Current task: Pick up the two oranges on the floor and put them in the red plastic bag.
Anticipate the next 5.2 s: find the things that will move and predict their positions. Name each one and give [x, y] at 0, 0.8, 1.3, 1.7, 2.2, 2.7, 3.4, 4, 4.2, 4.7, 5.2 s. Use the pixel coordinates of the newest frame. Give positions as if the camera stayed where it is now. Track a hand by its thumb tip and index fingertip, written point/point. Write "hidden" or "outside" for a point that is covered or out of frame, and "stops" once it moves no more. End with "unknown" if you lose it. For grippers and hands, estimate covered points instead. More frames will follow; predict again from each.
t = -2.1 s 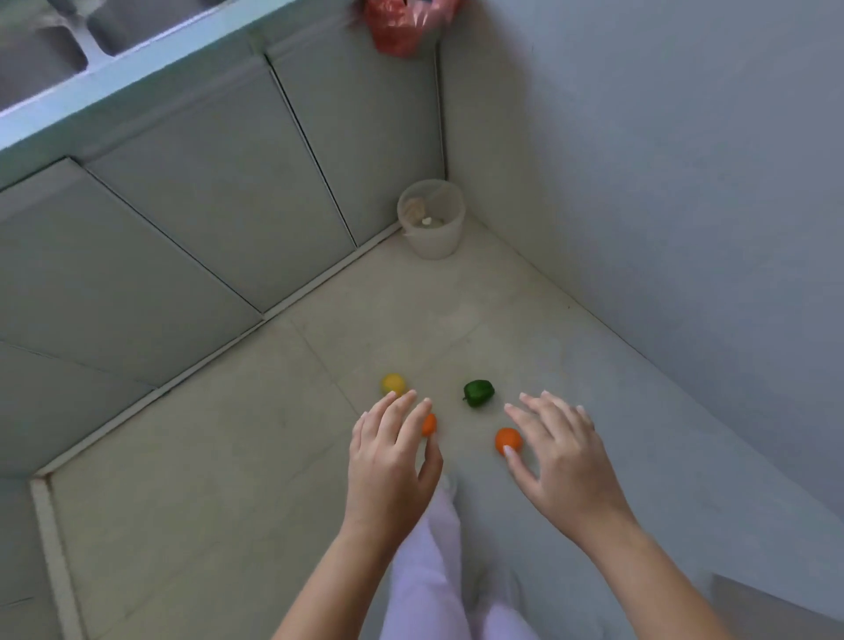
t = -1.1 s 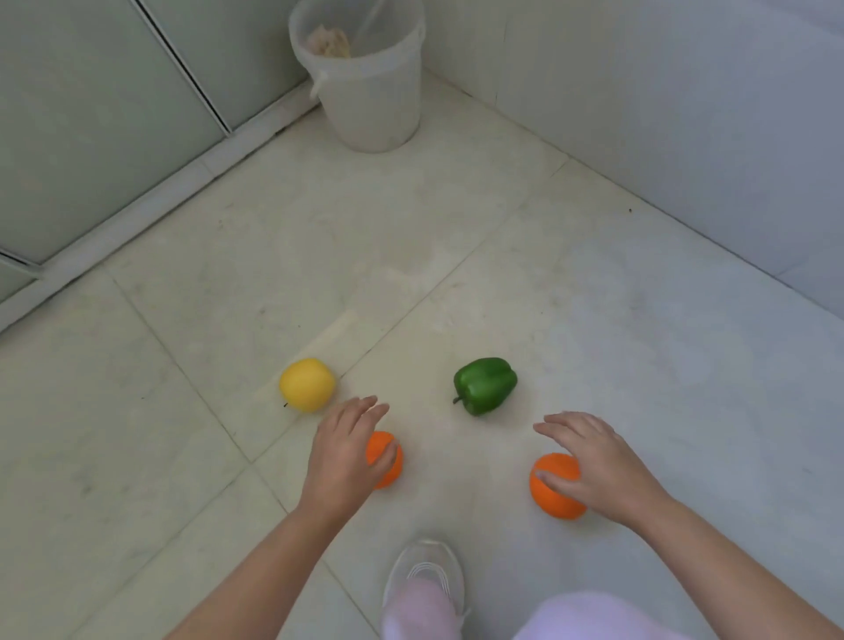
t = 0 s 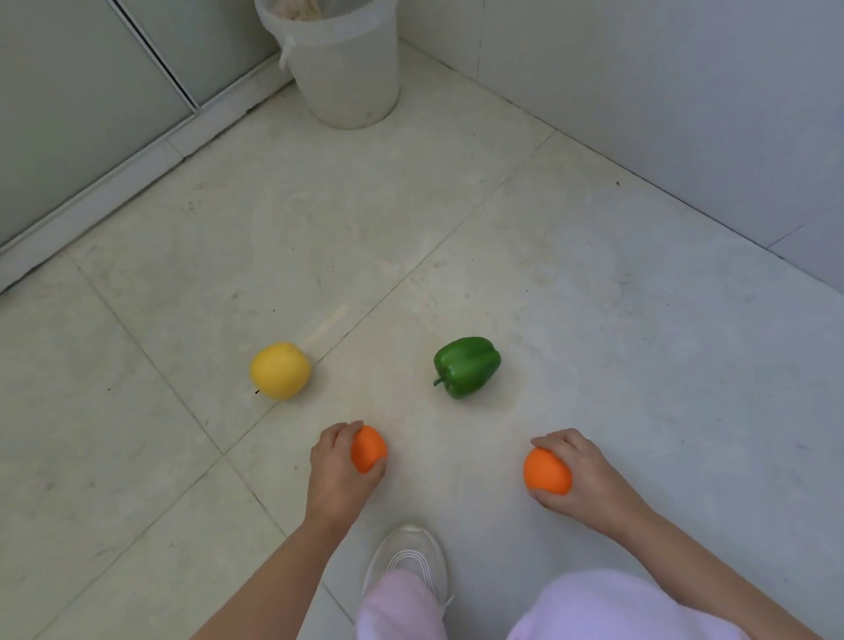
smaller orange: [361, 451] [327, 296] hidden hidden hidden hidden hidden hidden hidden hidden hidden
larger orange: [550, 472] [618, 306] hidden hidden hidden hidden hidden hidden hidden hidden hidden
left hand: [382, 459]/[358, 422] [369, 325]/[321, 247] unknown
right hand: [529, 491]/[528, 438] [561, 334]/[597, 243] unknown

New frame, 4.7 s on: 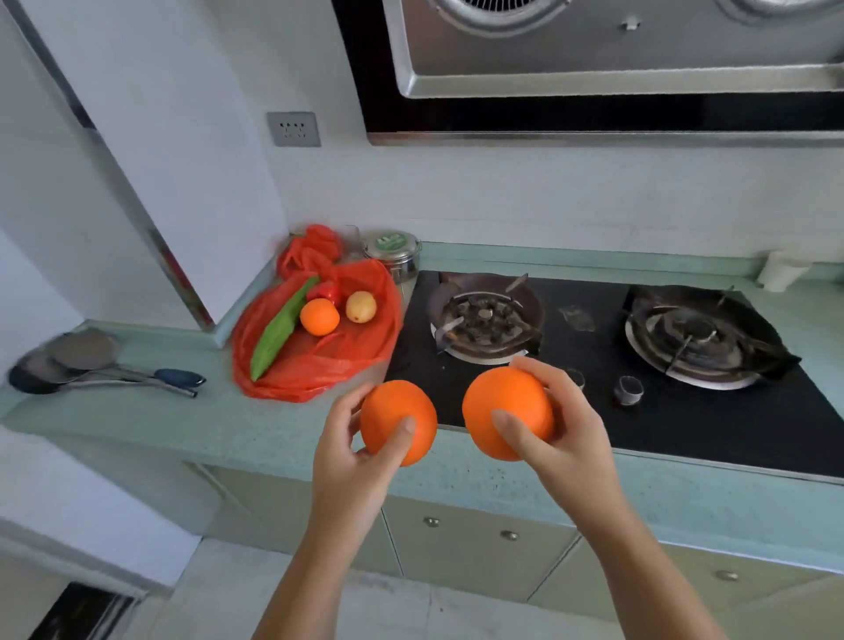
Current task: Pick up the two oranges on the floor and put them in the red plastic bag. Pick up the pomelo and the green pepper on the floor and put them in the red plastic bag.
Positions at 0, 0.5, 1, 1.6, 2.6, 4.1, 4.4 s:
smaller orange: [398, 422] [305, 353] [286, 313] [296, 308] [302, 311] [252, 354] hidden
larger orange: [508, 413] [387, 339] [323, 290] [332, 301] [326, 291] [289, 339] hidden
left hand: [412, 428]/[382, 381] [321, 348]/[294, 327] [306, 324]/[293, 304] [316, 325]/[313, 314] [322, 328]/[319, 319] [532, 639]/[564, 587] outside
right hand: [496, 421]/[509, 360] [385, 355]/[401, 316] [329, 308]/[348, 287] [335, 320]/[354, 303] [335, 313]/[354, 294] outside outside

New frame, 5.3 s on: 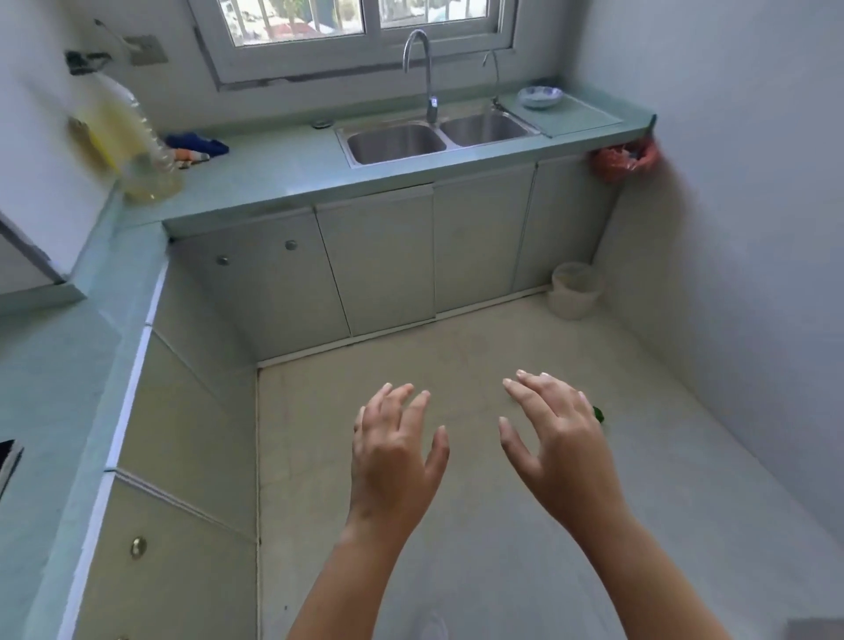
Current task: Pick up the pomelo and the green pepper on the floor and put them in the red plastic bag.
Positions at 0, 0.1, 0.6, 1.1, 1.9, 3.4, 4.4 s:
left hand: [436, 425]/[420, 396] [442, 389]/[428, 364] [501, 318]/[492, 302] [629, 252]/[619, 241] [646, 213]/[637, 210] [572, 309]/[566, 307] [537, 379]/[530, 378]
right hand: [507, 419]/[507, 385] [506, 384]/[509, 356] [556, 315]/[563, 300] [689, 243]/[692, 234] [692, 206]/[694, 205] [606, 315]/[608, 314] [585, 394]/[588, 393]

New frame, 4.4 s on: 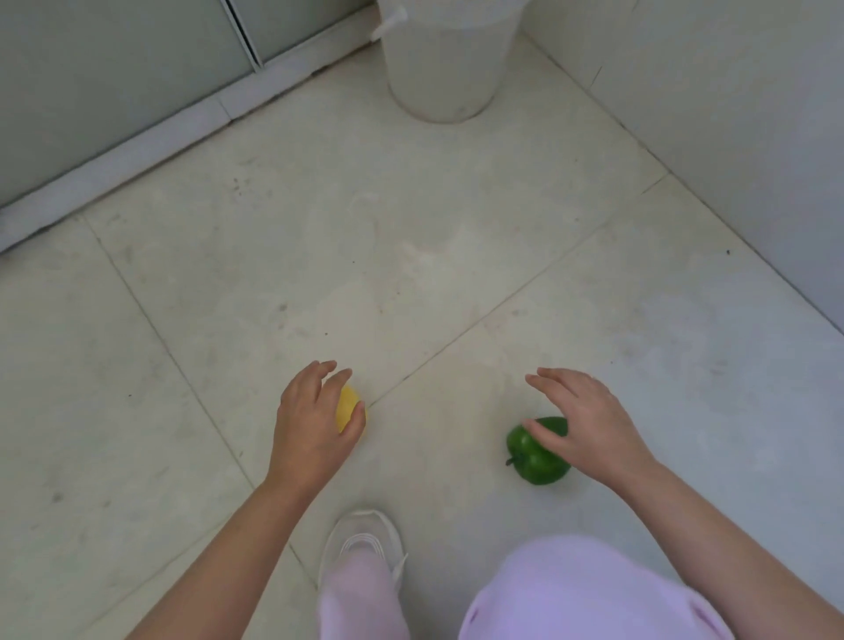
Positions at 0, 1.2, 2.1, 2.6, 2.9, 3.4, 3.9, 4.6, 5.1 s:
yellow pomelo: [336, 408] [338, 423] [343, 290] hidden hidden hidden hidden hidden hidden
green bell pepper: [541, 450] [543, 454] [610, 336] hidden hidden hidden hidden hidden hidden
left hand: [359, 403]/[345, 383] [360, 434]/[338, 390] [384, 309]/[345, 241] unknown
right hand: [524, 421]/[528, 388] [524, 464]/[529, 420] [583, 337]/[598, 283] unknown

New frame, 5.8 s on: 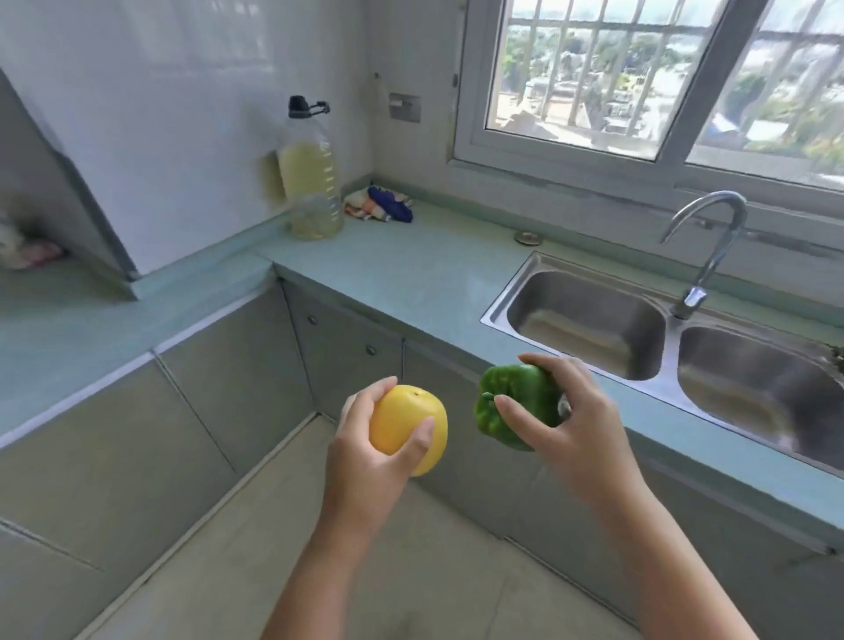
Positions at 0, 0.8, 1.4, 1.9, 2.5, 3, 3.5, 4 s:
yellow pomelo: [407, 429] [158, 344] outside hidden hidden hidden hidden hidden
green bell pepper: [518, 405] [237, 289] outside hidden hidden hidden hidden hidden
left hand: [432, 423]/[405, 380] [180, 332]/[134, 320] outside unknown
right hand: [495, 402]/[511, 360] [221, 298]/[222, 262] outside unknown

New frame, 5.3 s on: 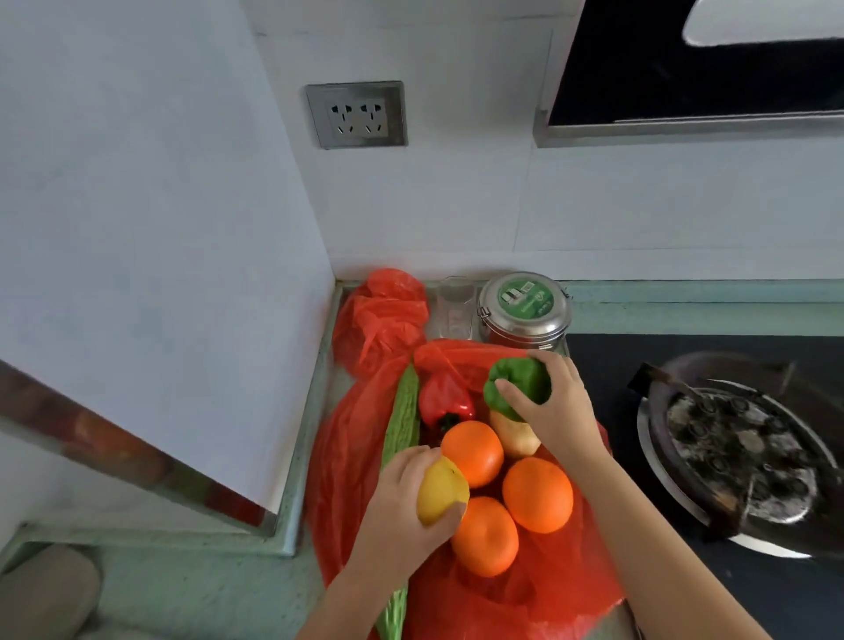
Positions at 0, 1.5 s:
yellow pomelo: [435, 490] [447, 503]
green bell pepper: [518, 387] [493, 373]
right hand: [498, 382]/[524, 348] [481, 405]/[496, 367]

